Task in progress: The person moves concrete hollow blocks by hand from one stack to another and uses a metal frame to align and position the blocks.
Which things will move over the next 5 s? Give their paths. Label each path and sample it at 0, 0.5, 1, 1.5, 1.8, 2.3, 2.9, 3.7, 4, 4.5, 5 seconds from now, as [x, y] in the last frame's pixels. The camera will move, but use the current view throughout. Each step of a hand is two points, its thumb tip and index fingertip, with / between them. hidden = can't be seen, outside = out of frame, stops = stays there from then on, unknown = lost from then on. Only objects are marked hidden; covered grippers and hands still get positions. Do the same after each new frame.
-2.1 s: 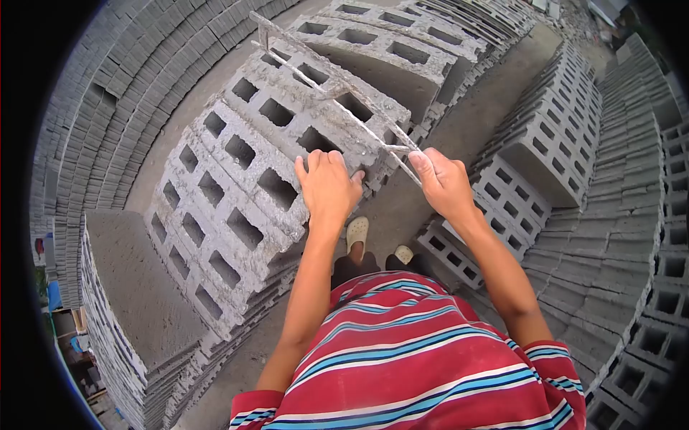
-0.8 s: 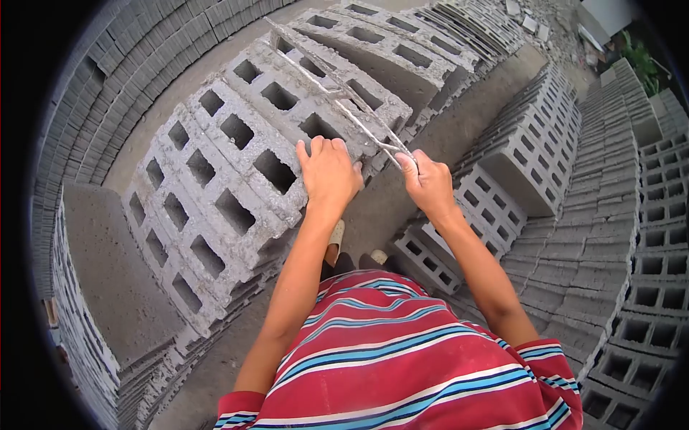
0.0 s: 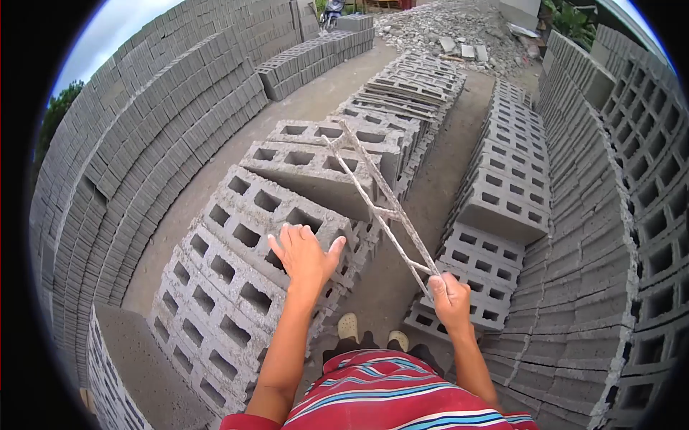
ladder-shaped metal frame: [385, 213] [479, 206] [446, 223] [393, 263] [379, 264] [370, 264] [369, 272] [380, 267] [369, 275] [401, 253] [414, 271]
gray concrete hollow block: [274, 204] [281, 209] [284, 211] [291, 219] [293, 219] [291, 221] [286, 221] [290, 223] [289, 225] [287, 227] [308, 207]
left hand: [340, 240]/[305, 229] [354, 215]/[322, 219] [357, 217]/[320, 219] [343, 238]/[319, 239] [329, 234]/[313, 233] [327, 220]/[317, 218] [315, 225]/[309, 217] [322, 227]/[315, 218] [323, 226]/[315, 218] [317, 227]/[308, 218] [351, 211]/[336, 212]
right hand: [432, 277]/[438, 290] [497, 268]/[492, 284] [472, 285]/[466, 299] [417, 309]/[419, 322] [400, 310]/[397, 327] [390, 310]/[391, 322] [388, 317]/[390, 329] [398, 314]/[392, 330] [389, 317]/[383, 333] [409, 302]/[400, 316] [425, 317]/[418, 332]

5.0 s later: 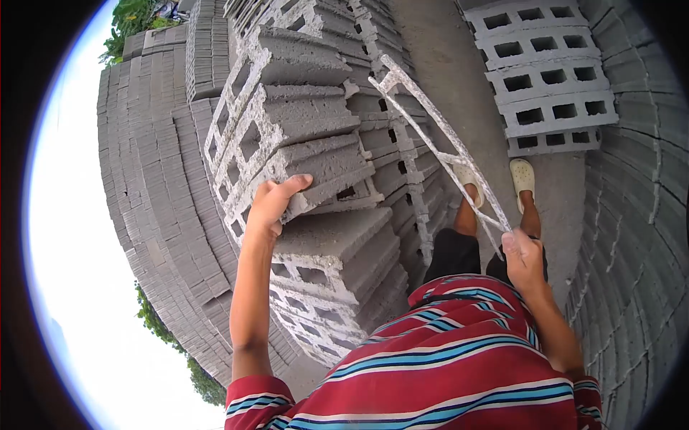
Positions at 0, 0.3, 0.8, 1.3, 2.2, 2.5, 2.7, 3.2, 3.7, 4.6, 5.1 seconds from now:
ladder-shaped metal frame: [452, 158] [483, 152] [471, 206] [431, 231] [423, 249] [421, 247] [433, 217] [445, 201] [472, 190] [454, 268] [443, 279]
gray concrete hollow block: [307, 256] [307, 256] [317, 261] [319, 261] [319, 258] [318, 257] [320, 258] [319, 251] [314, 232] [301, 210] [301, 210]
gray concrete hollow block: [314, 301] [314, 301] [314, 301] [314, 301] [314, 301] [314, 301] [314, 301] [314, 301] [314, 301] [324, 289] [327, 287]
left hand: [303, 177]/[294, 195] [301, 181]/[282, 192] [362, 265]/[329, 279] [329, 289]/[322, 275] [328, 290]/[319, 277] [327, 290]/[316, 284] [333, 291]/[323, 284] [325, 286]/[303, 289] [334, 231]/[331, 241] [367, 309]/[349, 319] [364, 313]/[347, 326]
right hand: [506, 234]/[510, 248] [540, 229]/[542, 242] [542, 261]/[549, 268] [483, 278]/[488, 290] [470, 284]/[476, 296] [469, 284]/[473, 294] [480, 280]/[477, 292] [497, 266]/[495, 281] [523, 252]/[523, 264] [495, 318]/[501, 318] [486, 320]/[496, 323]

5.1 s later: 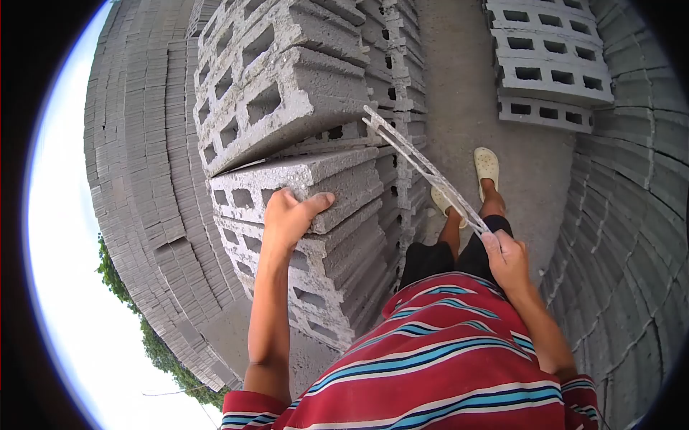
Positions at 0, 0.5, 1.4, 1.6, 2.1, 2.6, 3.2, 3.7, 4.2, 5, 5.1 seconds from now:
ladder-shaped metal frame: [433, 177] [421, 174] [423, 172] [448, 148] [485, 113] [477, 117] [437, 242] [420, 237] [414, 241] [418, 236] [409, 250]
gray concrete hollow block: [285, 191] [296, 188] [295, 188] [298, 186] [292, 169] [286, 150] stops
gray concrete hollow block: [291, 249] [291, 249] [291, 249] [291, 249] [291, 249] [291, 249] [288, 231] [300, 232] [301, 230] [307, 230] [307, 230]
left hand: [327, 197]/[302, 216] [322, 209]/[285, 214] [307, 209]/[270, 213] [308, 207]/[272, 211] [312, 155]/[278, 168] [308, 254]/[288, 260] [341, 264]/[320, 270] [343, 262]/[320, 259] [317, 275]/[311, 258] [322, 277]/[316, 266] [323, 273]/[317, 263]
right hand: [486, 235]/[494, 249] [465, 234]/[468, 250] [458, 244]/[459, 259] [485, 233]/[477, 250] [527, 185]/[519, 204] [529, 194]/[525, 219] [465, 312]/[469, 313] [447, 282]/[452, 288] [444, 292]/[448, 301] [436, 298]/[434, 304] [431, 294]/[433, 303]

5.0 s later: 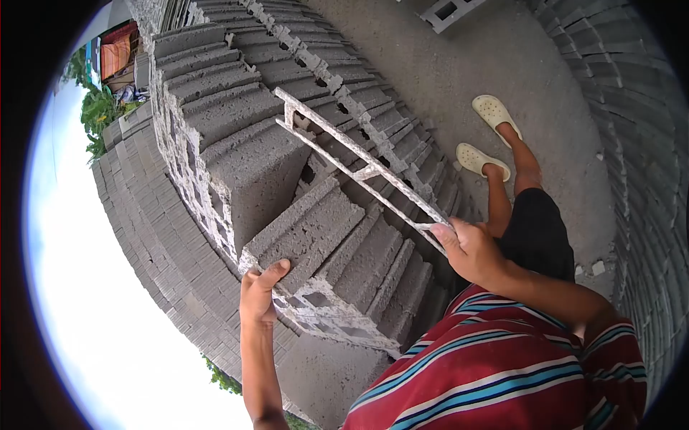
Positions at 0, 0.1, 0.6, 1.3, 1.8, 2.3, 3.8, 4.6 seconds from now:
ladder-shaped metal frame: [365, 173] [375, 196] [376, 141] [362, 89] [378, 111] [413, 192] [414, 217] [429, 180]
gray concrete hollow block: [301, 239] [300, 238] [300, 238] [290, 222] [276, 220] stops
gray concrete hollow block: [339, 275] [339, 275] [339, 275] [339, 275] [326, 283] [331, 280] [337, 274] [336, 269]
left hand: [286, 266]/[287, 260] [283, 262]/[284, 257] [282, 258]/[282, 248] [267, 209]/[271, 240] [350, 274]/[336, 301] [353, 277]/[340, 302] [332, 306]/[314, 311] [330, 305]/[325, 302]
right hand: [435, 232]/[449, 244] [435, 233]/[452, 245] [458, 196]/[474, 213] [446, 114]/[475, 134] [472, 133]/[504, 143] [493, 212]/[518, 218] [472, 268]/[481, 277] [492, 238]/[500, 254]

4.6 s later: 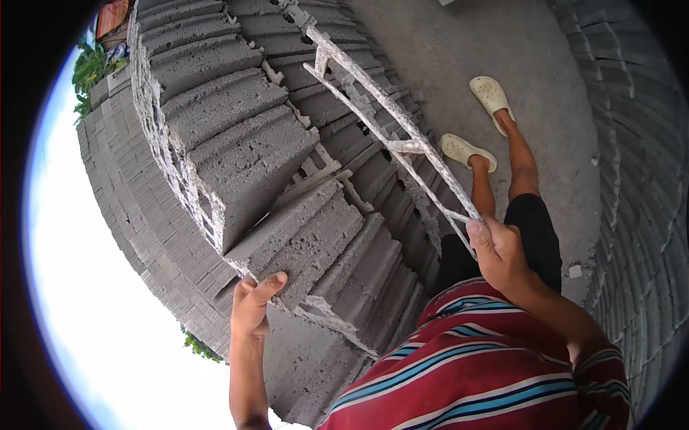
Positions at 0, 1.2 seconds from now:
ladder-shaped metal frame: [405, 146] [402, 81]
gray concrete hollow block: [293, 239] [217, 321]
left hand: [282, 278]/[277, 274] [205, 397]/[191, 359]
right hand: [471, 224]/[478, 244] [513, 164]/[524, 194]

